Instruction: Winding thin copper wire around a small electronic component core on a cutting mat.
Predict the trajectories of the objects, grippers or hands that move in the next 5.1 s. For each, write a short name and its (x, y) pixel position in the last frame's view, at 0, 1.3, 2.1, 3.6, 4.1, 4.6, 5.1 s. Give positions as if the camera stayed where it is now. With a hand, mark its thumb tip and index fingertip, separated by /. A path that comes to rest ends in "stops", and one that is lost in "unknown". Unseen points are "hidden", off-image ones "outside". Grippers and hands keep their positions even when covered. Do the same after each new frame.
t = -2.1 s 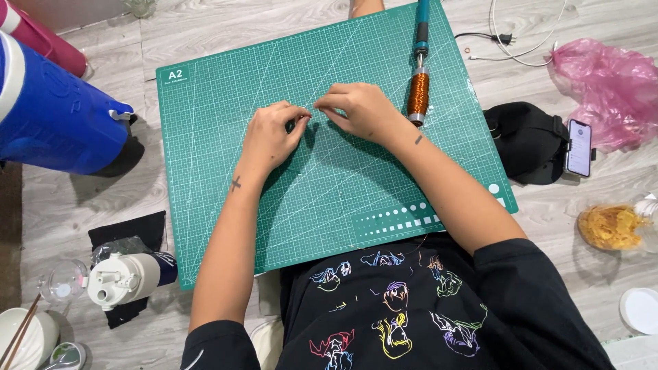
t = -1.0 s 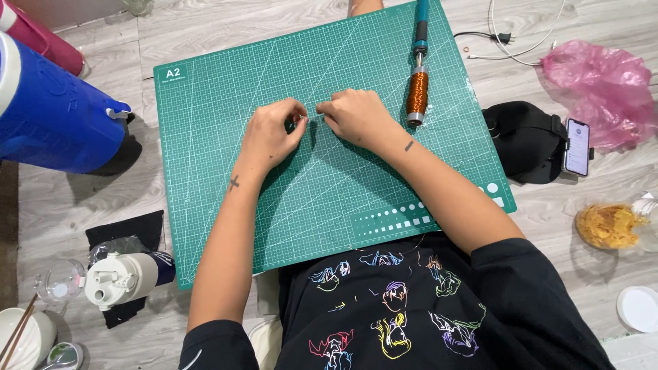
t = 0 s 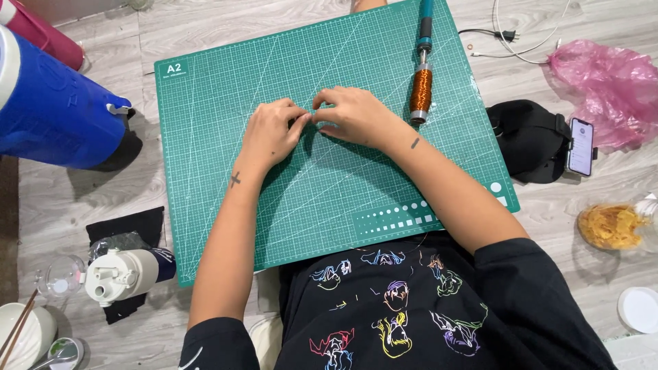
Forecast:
thin copper wire: (311, 115) hidden (318, 98) (322, 104) (322, 105) (322, 113) (312, 113)
left hand: (304, 117)/(306, 120) (298, 108)/(299, 116) (300, 112)/(306, 112) (302, 113)/(309, 110) (300, 112)/(307, 109) (300, 114)/(308, 106) (297, 113)/(303, 113)
right hand: (326, 126)/(316, 119) (371, 60)/(381, 50) (338, 74)/(335, 77) (334, 96)/(345, 79) (337, 100)/(335, 100) (341, 124)/(337, 122) (324, 116)/(322, 116)

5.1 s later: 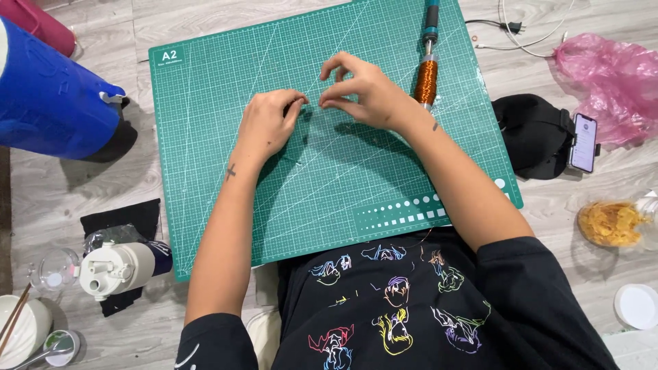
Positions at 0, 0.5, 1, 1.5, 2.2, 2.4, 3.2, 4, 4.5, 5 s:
brown core with copper winding: (287, 109) hidden hidden hidden hidden (265, 118) (255, 80) (240, 100) (239, 92) (264, 98)
left hand: (298, 102)/(304, 102) (296, 100)/(302, 100) (295, 103)/(300, 100) (295, 106)/(300, 105) (289, 114)/(285, 94) (273, 129)/(245, 108) (266, 85)/(259, 58) (230, 89)/(244, 71) (230, 77)/(237, 68) (275, 108)/(267, 88)
right hand: (326, 105)/(324, 106) (374, 35)/(365, 10) (390, 18)/(396, 5) (346, 50)/outside (309, 106)/(307, 105) (310, 111)/(312, 111) (334, 117)/(317, 110) (338, 108)/(317, 93) (329, 105)/(329, 106) (326, 102)/(313, 108)

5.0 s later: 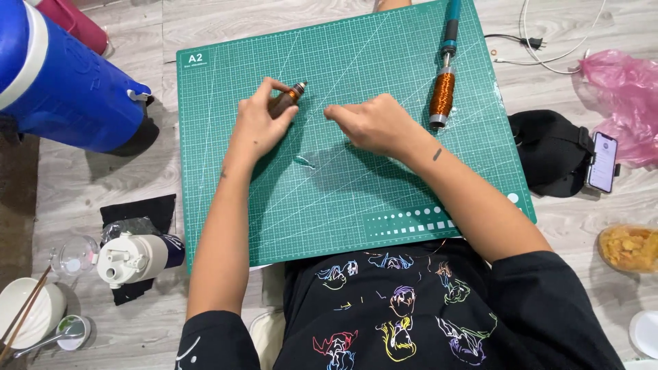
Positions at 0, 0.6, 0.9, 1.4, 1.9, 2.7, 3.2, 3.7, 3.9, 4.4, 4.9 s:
brown core with copper winding: (284, 101) (319, 125) (305, 116) (309, 114) (320, 127) (324, 128) (309, 103) (301, 98) (302, 109) (300, 104) (286, 98)
thin copper wire: hidden hidden hidden hidden hidden (357, 114) (329, 92) (330, 97) (332, 98) (330, 99) (323, 92)
left hand: (294, 110)/(287, 91) (335, 136)/(338, 109) (309, 129)/(309, 106) (325, 122)/(324, 97) (322, 139)/(324, 117) (339, 135)/(341, 115) (305, 94)/(318, 91) (311, 92)/(311, 96) (305, 90)/(308, 97) (312, 100)/(313, 111) (289, 83)/(291, 90)
right hand: (344, 107)/(331, 112) (354, 108)/(341, 105) (338, 119)/(333, 122) (340, 123)/(334, 122) (339, 109)/(345, 114) (346, 112)/(337, 117) (343, 98)/(339, 93) (349, 98)/(342, 93) (351, 100)/(344, 95) (349, 100)/(343, 96) (349, 100)/(337, 83)

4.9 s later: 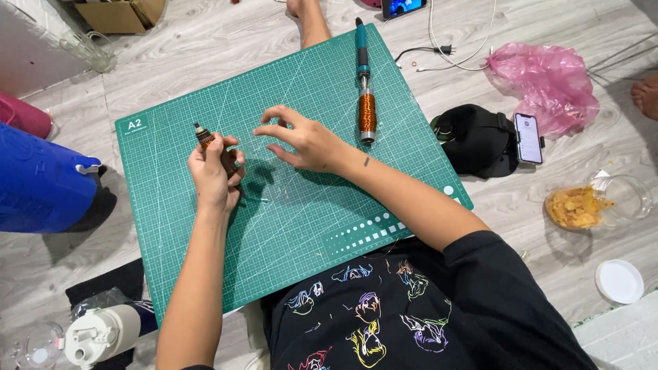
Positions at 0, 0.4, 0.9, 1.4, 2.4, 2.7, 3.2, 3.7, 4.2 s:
brown core with copper winding: (215, 150) (212, 149) (210, 151) (199, 154) (180, 157) (178, 156) (171, 161) (205, 148) (189, 151)
thin copper wire: (247, 138) (254, 146) (251, 138) (250, 138) (217, 158) (219, 173) (221, 196) (242, 151) (254, 155)
left hand: (215, 136)/(219, 141) (220, 139)/(225, 142) (223, 141)/(226, 150) (204, 140)/(206, 147) (181, 140)/(183, 146) (174, 139)/(176, 145) (161, 142)/(164, 147) (217, 144)/(218, 151) (198, 140)/(199, 145)
right hand: (270, 141)/(254, 129) (272, 133)/(267, 133) (274, 122)/(265, 119) (277, 119)/(268, 116) (286, 132)/(287, 120) (281, 157)/(284, 143) (271, 162)/(256, 142) (261, 156)/(248, 137) (268, 144)/(265, 142)

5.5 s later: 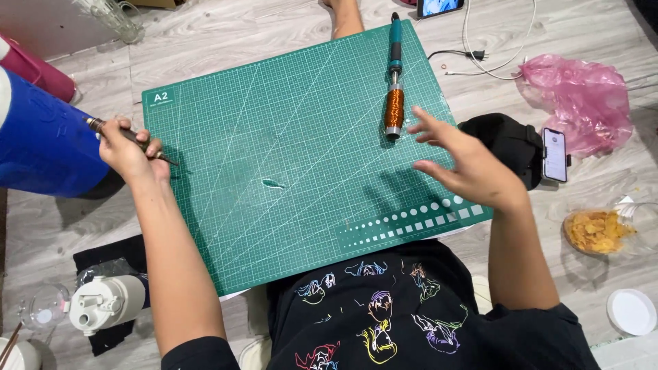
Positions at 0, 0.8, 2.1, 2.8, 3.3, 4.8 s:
brown core with copper winding: (126, 137) (117, 156) (215, 128) (243, 133) (247, 132) (239, 130)
thin copper wire: hidden hidden (255, 144) (262, 138) (266, 136) (259, 131)
left hand: (110, 120)/(115, 125) (78, 148)/(96, 146) (220, 116)/(221, 121) (255, 133)/(258, 140) (260, 134)/(260, 144) (246, 127)/(250, 136)
right hand: (417, 172)/(415, 108) (414, 208)/(413, 200) (309, 181)/(284, 147) (268, 136)/(266, 134) (271, 136)/(268, 135) (269, 125)/(259, 105)

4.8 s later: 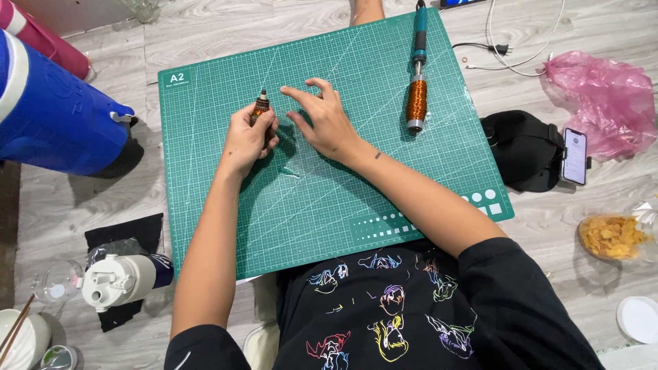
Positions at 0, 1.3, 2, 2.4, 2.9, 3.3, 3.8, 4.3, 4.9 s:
left hand: (268, 111)/(272, 121) (277, 123)/(277, 125) (278, 118)/(276, 123) (269, 114)/(274, 119) (274, 115)/(272, 119) (278, 116)/(278, 122) (277, 118)/(278, 123) (267, 111)/(269, 116) (265, 109)/(269, 114)
right hand: (291, 110)/(282, 89) (288, 124)/(284, 108) (286, 128)/(284, 120) (287, 125)/(279, 127) (288, 123)/(286, 121) (286, 125)/(284, 117) (288, 121)/(285, 118) (290, 116)/(285, 114) (292, 114)/(287, 113)

